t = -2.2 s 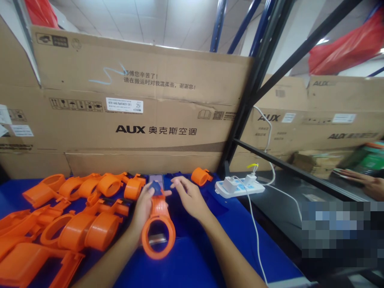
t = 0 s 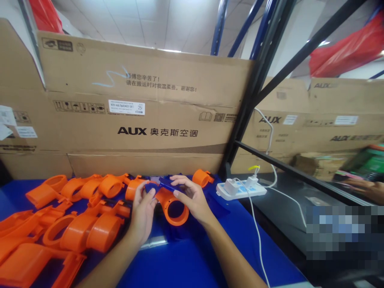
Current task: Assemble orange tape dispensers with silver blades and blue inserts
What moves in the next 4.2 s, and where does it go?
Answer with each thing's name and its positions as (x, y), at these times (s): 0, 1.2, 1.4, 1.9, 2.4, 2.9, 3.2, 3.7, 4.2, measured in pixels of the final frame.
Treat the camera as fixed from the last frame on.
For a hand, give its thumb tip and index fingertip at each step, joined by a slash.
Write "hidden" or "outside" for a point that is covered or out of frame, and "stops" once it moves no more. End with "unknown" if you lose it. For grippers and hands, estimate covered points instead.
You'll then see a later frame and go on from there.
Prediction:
orange tape dispenser: (172, 206) (172, 205) (169, 202) (159, 187) (156, 187) (168, 198) (166, 205) (160, 200) (166, 189)
long blue plastic insert: (169, 186) (168, 186) (169, 187) (168, 195) (165, 194) (170, 176) (164, 185) (155, 181) (162, 168)
left hand: (153, 188)/(148, 182) (155, 189)/(149, 179) (153, 190)/(146, 178) (157, 191)/(146, 180) (154, 188)/(143, 181) (165, 195)/(161, 180) (166, 193)/(163, 184) (152, 184)/(156, 181) (30, 287)/(65, 227)
right hand: (174, 191)/(173, 185) (173, 191)/(172, 184) (173, 193)/(170, 181) (170, 200)/(170, 182) (168, 201)/(168, 181) (177, 185)/(181, 200) (173, 187)/(169, 185) (166, 211)/(162, 186) (176, 192)/(171, 176)

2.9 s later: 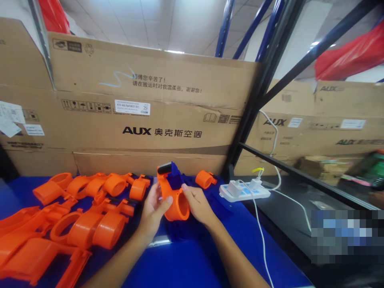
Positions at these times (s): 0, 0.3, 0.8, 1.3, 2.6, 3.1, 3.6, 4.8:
orange tape dispenser: (173, 198) (171, 205) (165, 200) (171, 189) (108, 232) (112, 228) hidden hidden
orange tape dispenser: (67, 224) (67, 224) (67, 224) hidden (52, 218) (48, 192) (126, 194) (186, 194)
orange tape dispenser: (41, 260) (41, 260) (41, 260) (41, 260) (24, 277) (16, 238) (109, 236) (115, 225)
long blue plastic insert: (175, 176) (169, 185) (161, 181) (167, 168) hidden hidden hidden hidden
left hand: (171, 195)/(166, 180) (171, 193)/(168, 184) (157, 184)/(160, 181) (40, 281)/(74, 223) outside/(42, 246) (20, 250)/(31, 213) (109, 256)/(113, 210) (118, 216)/(114, 203)
right hand: (182, 185)/(185, 200) (178, 187)/(174, 186) (172, 211)/(168, 186) (182, 192)/(177, 176) (107, 232)/(117, 218) (113, 220)/(119, 216) (133, 194)/(128, 197) (187, 174)/(187, 174)

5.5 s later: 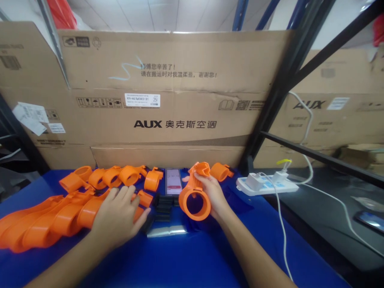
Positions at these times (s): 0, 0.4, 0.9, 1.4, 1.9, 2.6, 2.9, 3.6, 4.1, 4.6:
orange tape dispenser: (196, 197) (184, 208) (167, 207) (163, 213) (170, 223) (166, 226) (164, 233) (169, 225) (169, 223) (175, 222)
orange tape dispenser: (139, 210) (130, 214) stops
left hand: (146, 208)/(140, 201) (186, 193)/(186, 185) (166, 193)/(168, 196) (155, 181)/(162, 199) (165, 184)/(165, 198) (167, 187)/(166, 198) (166, 188)/(175, 198) (166, 185)/(166, 195) (160, 183)/(164, 208) (167, 185)/(171, 198)
right hand: (194, 171)/(191, 172) (180, 180)/(172, 179) (183, 198)/(183, 206) (176, 224)/(178, 222) (187, 178)/(187, 182) (186, 182)/(184, 179) (180, 190)/(174, 184) (192, 176)/(191, 175) (189, 179)/(189, 180) (186, 181)/(186, 181)

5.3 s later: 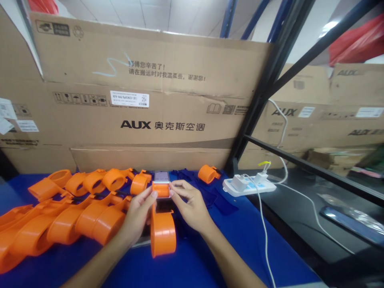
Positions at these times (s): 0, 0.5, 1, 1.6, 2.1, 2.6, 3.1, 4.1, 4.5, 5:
orange tape dispenser: (162, 224) (158, 225) (154, 226) (160, 228) (156, 231) (151, 233) (149, 233) (156, 230) (159, 232) (159, 233)
black blade clip: hidden (162, 205) (175, 176) (163, 188) (161, 188) (160, 191) (159, 190) (157, 189) stops
small blue insert: hidden hidden hidden hidden hidden hidden hidden (179, 177) (169, 189) (167, 193)
right hand: (170, 189)/(165, 192) (162, 206)/(160, 199) (178, 183)/(177, 178) (173, 191)/(168, 185) (173, 191)/(168, 182) (190, 173)/(188, 169) (183, 174)/(184, 171) (177, 179)/(176, 173) (171, 188)/(169, 183) (168, 196)/(171, 193)

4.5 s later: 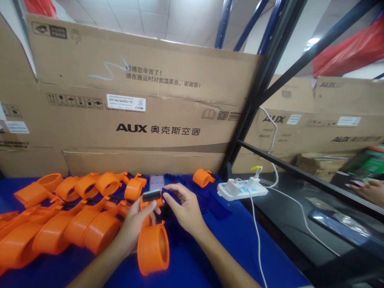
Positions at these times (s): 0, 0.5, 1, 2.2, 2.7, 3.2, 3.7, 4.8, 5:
orange tape dispenser: (153, 239) (153, 240) (152, 243) (158, 249) (155, 254) (154, 246) (154, 239) (168, 220) (172, 216)
small blue insert: (164, 194) (162, 198) (164, 203) (165, 204) (157, 207) (151, 202) (146, 197) (146, 196) (149, 200)
left hand: (157, 200)/(157, 200) (157, 199)/(156, 201) (158, 203)/(157, 202) (168, 214)/(162, 193) (164, 206)/(164, 198) unknown
right hand: (166, 193)/(164, 188) (163, 201)/(165, 198) (163, 207)/(170, 211) (167, 198)/(162, 191) (161, 201)/(162, 195) (178, 188)/(177, 187) (198, 192)/(194, 185) (172, 202)/(164, 187) (172, 205)/(165, 190)

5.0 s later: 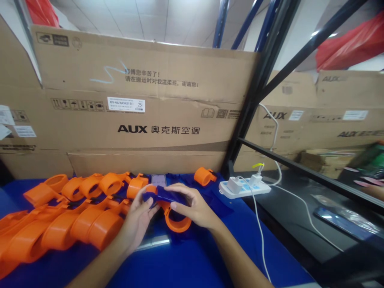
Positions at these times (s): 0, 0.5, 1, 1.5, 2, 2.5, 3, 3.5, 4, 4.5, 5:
orange tape dispenser: (172, 213) (173, 212) (153, 197) (155, 193) (168, 207) (156, 213) (171, 199) (173, 192) (168, 197) (130, 221) (107, 242)
orange tape dispenser: (107, 228) (107, 228) (107, 228) (107, 228) (107, 228) (107, 228) (107, 228) (110, 227) (99, 235) (79, 210) (78, 220)
long blue plastic insert: (171, 194) (172, 194) (167, 201) (165, 203) (172, 192) (153, 193) (158, 175) (161, 170) (157, 175) hidden hidden
left hand: (152, 196)/(150, 182) (154, 198)/(148, 181) (156, 208)/(147, 183) (156, 199)/(147, 189) (158, 209)/(153, 184) (142, 192)/(147, 192) (144, 204)/(156, 188) (106, 246)/(118, 215) (95, 244)/(100, 216) (90, 219)/(71, 195) (90, 228)/(68, 200)
right hand: (171, 202)/(165, 187) (172, 201)/(166, 186) (169, 211)/(168, 186) (169, 206)/(166, 189) (171, 199)/(171, 192) (166, 223)/(162, 186) (183, 202)/(173, 181) (184, 193)/(176, 175) (179, 196)/(170, 179) (134, 215)/(136, 206) (97, 261)/(114, 220)

